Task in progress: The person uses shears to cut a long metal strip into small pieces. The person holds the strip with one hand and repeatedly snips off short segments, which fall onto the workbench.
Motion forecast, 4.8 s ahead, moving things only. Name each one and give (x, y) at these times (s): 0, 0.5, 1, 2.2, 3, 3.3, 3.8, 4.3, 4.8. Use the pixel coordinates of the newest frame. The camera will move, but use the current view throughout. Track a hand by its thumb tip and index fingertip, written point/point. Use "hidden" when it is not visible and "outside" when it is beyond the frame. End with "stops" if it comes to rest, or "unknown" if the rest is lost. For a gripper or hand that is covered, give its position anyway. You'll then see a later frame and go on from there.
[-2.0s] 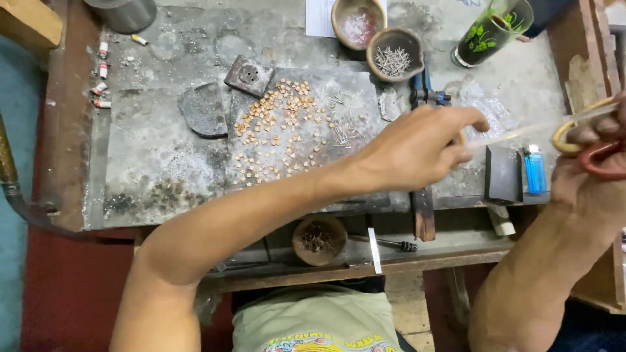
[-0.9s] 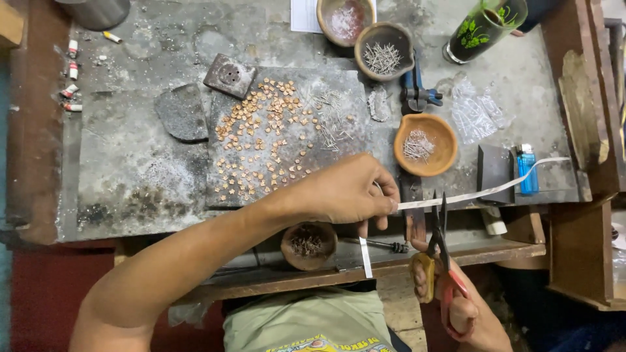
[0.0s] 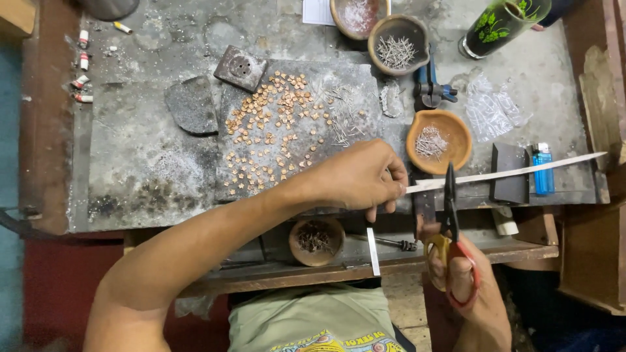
shears with red and yellow handles: (451, 235) (455, 254) (391, 240) (370, 267) (340, 238) (343, 238) (341, 239) (341, 237) (347, 237)
short metal strip: (409, 189) (298, 145) (343, 245) (291, 145) (306, 147) (310, 148) (304, 145) (303, 142) (308, 139)
left hand: (402, 190)/(399, 208) (298, 156)/(308, 150) (331, 264)/(341, 247) (297, 145)/(297, 160) (312, 148)/(304, 164) (314, 149)/(311, 164) (308, 147)/(302, 163) (309, 149)/(303, 164) (313, 156)/(315, 173)
right hand: (462, 259)/(419, 230) (429, 289)/(422, 251) (349, 271)/(361, 242) (378, 283)/(362, 279) (346, 272)/(321, 264) (350, 272)/(325, 263) (342, 270)/(319, 253) (342, 268)/(321, 253) (346, 266)/(326, 253)

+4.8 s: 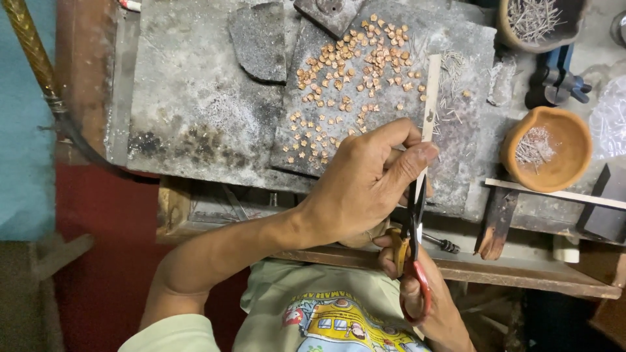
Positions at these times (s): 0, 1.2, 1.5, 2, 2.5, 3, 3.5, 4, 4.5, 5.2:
right hand: (413, 278)/(377, 245) (413, 273)/(375, 242) (413, 274)/(374, 239) (415, 274)/(375, 242) (428, 285)/(370, 246) (419, 278)/(373, 243) (410, 272)/(376, 247) (432, 284)/(367, 249) (414, 272)/(375, 242) (429, 280)/(374, 244)

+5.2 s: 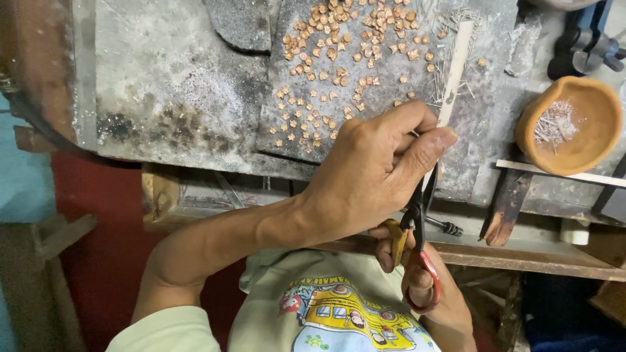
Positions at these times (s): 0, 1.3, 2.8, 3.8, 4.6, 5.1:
short metal strip: (447, 106) (449, 111) (449, 131) (438, 139) (446, 156) (448, 154)
left hand: (448, 139)/(425, 158) (451, 141)/(429, 158) (452, 143)/(435, 160) (448, 136)/(442, 152) (458, 152)/(442, 181) (458, 151)/(446, 177)
right hand: (430, 275)/(372, 232) (425, 274)/(379, 253) (421, 275)/(386, 256) (431, 282)/(376, 249) (429, 277)/(386, 258) (424, 271)/(394, 268)

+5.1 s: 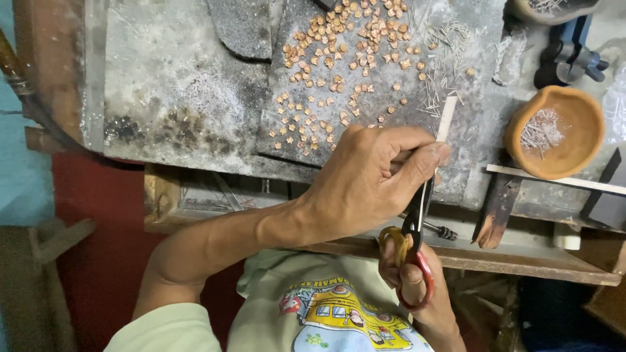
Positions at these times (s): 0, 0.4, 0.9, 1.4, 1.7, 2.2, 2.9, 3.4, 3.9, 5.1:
short metal strip: (436, 156) (434, 156) (416, 133) (412, 128) (413, 130) (414, 127) (418, 128) (418, 129) (424, 138) (422, 146)
left hand: (445, 154)/(435, 178) (446, 152)/(438, 171) (427, 124)/(412, 151) (423, 116)/(421, 136) (424, 122)/(416, 145) (422, 119)/(425, 136) (425, 124)/(431, 138) (425, 122)/(430, 138) (432, 135)/(432, 145) (431, 133)/(435, 156)
right hand: (415, 268)/(389, 268) (413, 269)/(379, 251) (426, 283)/(366, 243) (418, 286)/(363, 245) (416, 281)/(366, 241) (413, 275)/(368, 237) (407, 277)/(378, 256) (403, 272)/(380, 264) (418, 278)/(374, 244) (424, 284)/(385, 268)

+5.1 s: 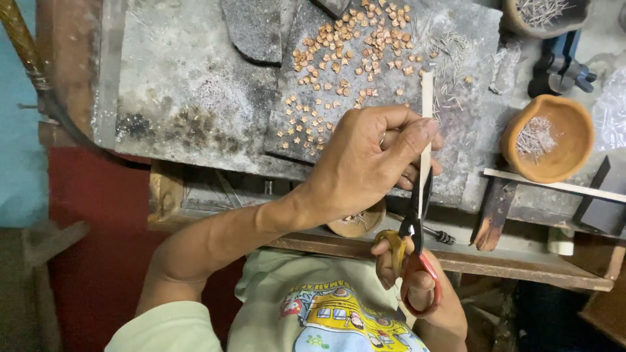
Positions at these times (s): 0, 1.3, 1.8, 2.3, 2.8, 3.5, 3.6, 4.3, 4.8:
short metal strip: (425, 145) (436, 159) (417, 137) (421, 136) (421, 136) (419, 133) (418, 134) (425, 146) (429, 149)
left hand: (435, 132)/(438, 155) (446, 153)/(439, 172) (428, 122)/(433, 145) (431, 132)/(432, 146) (428, 129)/(432, 145) (428, 126)/(428, 144) (427, 130)/(426, 146) (433, 143)/(431, 156) (437, 147)/(433, 158)
right hand: (427, 279)/(387, 267) (409, 267)/(382, 263) (429, 296)/(368, 251) (418, 284)/(368, 245) (411, 278)/(382, 259) (403, 270)/(382, 263) (406, 272)/(376, 253) (404, 262)/(390, 266) (410, 270)/(380, 255)

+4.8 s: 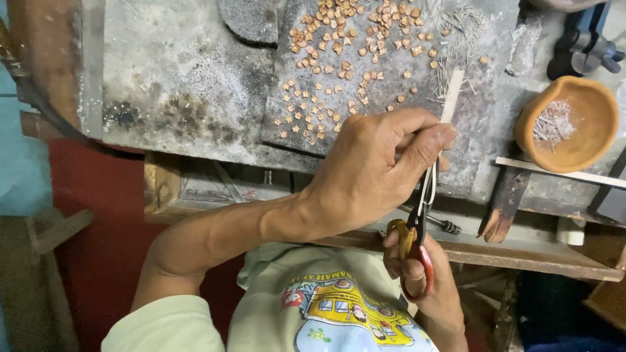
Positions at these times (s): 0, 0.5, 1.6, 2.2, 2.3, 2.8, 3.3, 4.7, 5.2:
shears with red and yellow handles: (416, 225) (413, 223) (547, 214) (507, 224) (475, 234) (470, 194) (492, 227) (495, 216) (492, 208)
short metal strip: (440, 140) (440, 145) (446, 126) (418, 215) (417, 252) (416, 218) (411, 191) (440, 189) (434, 168)
left hand: (451, 138)/(445, 149) (450, 140)/(441, 153) (464, 137)/(450, 143) (426, 195)/(432, 125) (418, 240)/(445, 212) (408, 241)/(438, 201) (414, 203)/(421, 182) (436, 191)/(460, 188) (441, 175)/(456, 164)
right hand: (416, 268)/(384, 249) (417, 268)/(381, 247) (446, 235)/(464, 204) (436, 245)/(449, 231) (422, 259)/(433, 252) (423, 226)/(440, 224) (478, 259)/(505, 250) (513, 218)/(548, 229) (509, 220)/(539, 216)

